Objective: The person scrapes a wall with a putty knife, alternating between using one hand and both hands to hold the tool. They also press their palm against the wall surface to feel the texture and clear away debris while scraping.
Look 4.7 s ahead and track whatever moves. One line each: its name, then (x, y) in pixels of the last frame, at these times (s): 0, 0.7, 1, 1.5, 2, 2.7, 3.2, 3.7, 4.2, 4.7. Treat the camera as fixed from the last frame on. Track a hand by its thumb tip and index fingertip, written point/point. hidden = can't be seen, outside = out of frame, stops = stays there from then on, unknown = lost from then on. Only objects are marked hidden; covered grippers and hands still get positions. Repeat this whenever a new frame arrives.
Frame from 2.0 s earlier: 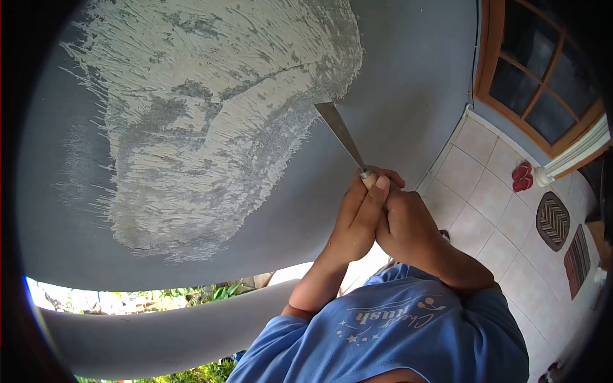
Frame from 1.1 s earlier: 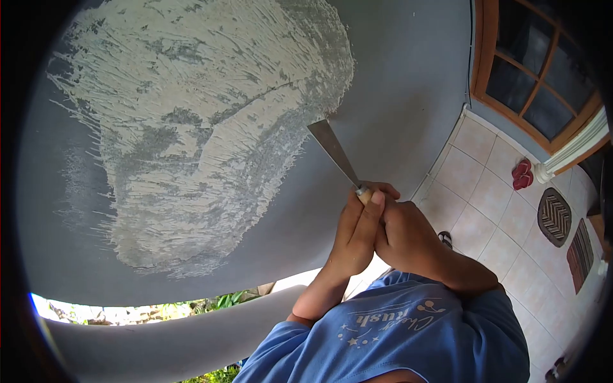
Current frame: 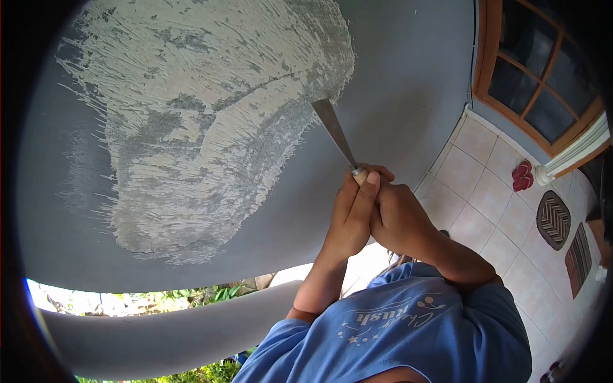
metal putty knife with wooden handle: (343, 146) (344, 161) (346, 161) (338, 162) (339, 156) (341, 154) (349, 153) (342, 176) (340, 165) (355, 152)
left hand: (371, 179)/(383, 179) (378, 186)/(387, 186) (378, 184)/(391, 189) (360, 185)/(378, 191) (363, 184)/(379, 190) (374, 175)/(385, 178) (381, 166)/(396, 170) (363, 199)/(365, 197) (358, 176)/(367, 179) (370, 159)/(382, 155)
right hand: (361, 205)/(362, 197) (367, 211)/(370, 202) (369, 211)/(369, 200) (355, 210)/(354, 199) (356, 207)/(355, 195) (365, 206)/(366, 199) (375, 194)/(376, 186) outside outside outside

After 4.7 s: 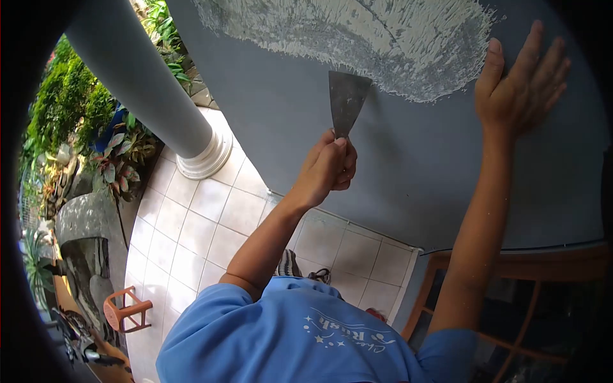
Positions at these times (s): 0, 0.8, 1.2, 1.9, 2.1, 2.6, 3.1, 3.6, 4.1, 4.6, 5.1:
metal putty knife with wooden handle: (344, 120) (343, 122) (349, 119) (339, 125) (366, 81) (341, 128) (334, 107) (342, 123) (340, 117) (331, 122) (339, 122)
left hand: (341, 134)/(348, 147) (350, 142)/(339, 153) (357, 138)/(344, 150) (346, 145)/(332, 155) (371, 105)/(354, 115) (347, 146)/(337, 158) (345, 127)/(337, 138) (350, 142)/(339, 153) (346, 134)/(335, 145) (338, 140)/(332, 151) (346, 139)/(339, 151)
right hand: (484, 39)/(531, 18) (493, 41)/(531, 23) (484, 40)/(526, 21) (498, 57)/(543, 32) (495, 45)/(544, 30) (499, 59)/(540, 30) (514, 50)/(540, 31) (484, 38)/(525, 21) stops

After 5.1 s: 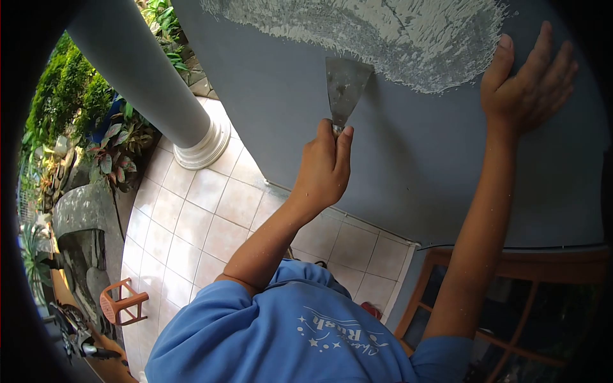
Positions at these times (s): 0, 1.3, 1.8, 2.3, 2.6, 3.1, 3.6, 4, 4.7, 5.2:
metal putty knife with wooden handle: (342, 110) (340, 104) (346, 100) (341, 107) (346, 59) (338, 106) (361, 39) (339, 105) (332, 100) (337, 106)
left hand: (349, 127)/(341, 140) (345, 123)/(333, 136) (355, 114)/(344, 131) (349, 125)/(339, 136) (362, 82)/(347, 100) (346, 124)/(336, 136) (374, 60)/(355, 75) (342, 127)/(328, 135) (332, 123)/(316, 129) (340, 127)/(325, 138)
right hand: (495, 30)/(538, 19) (521, 42)/(550, 29) unknown

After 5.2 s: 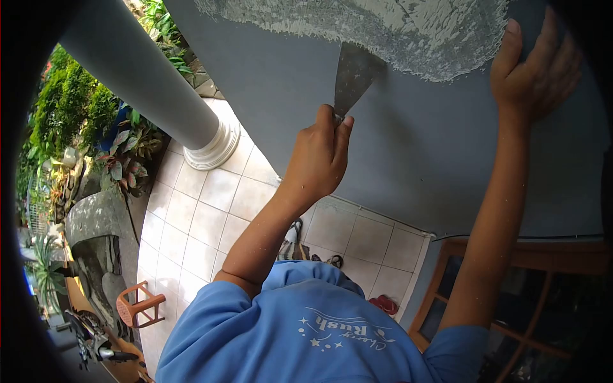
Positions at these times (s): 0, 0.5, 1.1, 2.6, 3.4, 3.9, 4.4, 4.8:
metal putty knife with wooden handle: (345, 99) (350, 93) (379, 74) (360, 80) (353, 96) (335, 78) (352, 39) (390, 62)
left hand: (349, 120)/(335, 132) (358, 112)/(343, 123) (380, 98)/(364, 108) (360, 102)/(349, 119) (357, 111)/(349, 127) (344, 89)/(336, 105) (358, 62)/(345, 76) (394, 87)/(375, 100)

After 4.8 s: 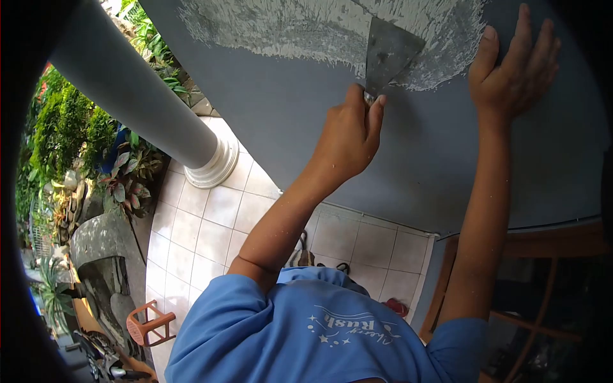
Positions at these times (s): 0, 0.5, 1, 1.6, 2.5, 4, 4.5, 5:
metal putty knife with wooden handle: (376, 78) (382, 91) (354, 106) (373, 95) (319, 91) (338, 104) (330, 115) (335, 98)
left hand: (382, 101)/(365, 115) (385, 112)/(368, 120) (350, 127)/(337, 131) (359, 114)/(341, 117) (311, 113)/(294, 116) (345, 121)/(333, 131) (338, 129)/(328, 141) (348, 118)/(337, 135)

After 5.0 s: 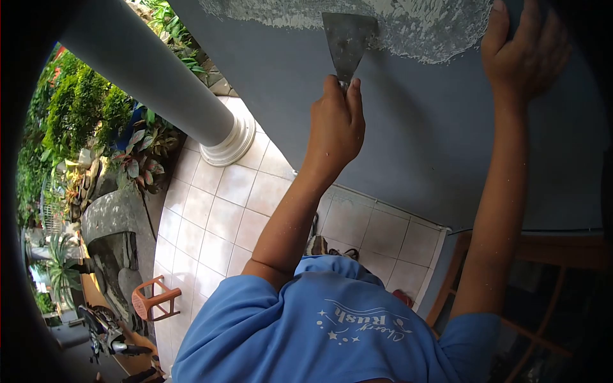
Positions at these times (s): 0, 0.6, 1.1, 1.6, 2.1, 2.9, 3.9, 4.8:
metal putty knife with wooden handle: (345, 67) (347, 83) (357, 82) (369, 42) (460, 99) (483, 71) (437, 85) (456, 90)
left hand: (357, 86)/(347, 105) (358, 97)/(349, 116) (370, 95)/(356, 110) (366, 71)/(372, 70) (349, 42)/outside (345, 23)/outside (340, 37)/outside (342, 38)/outside

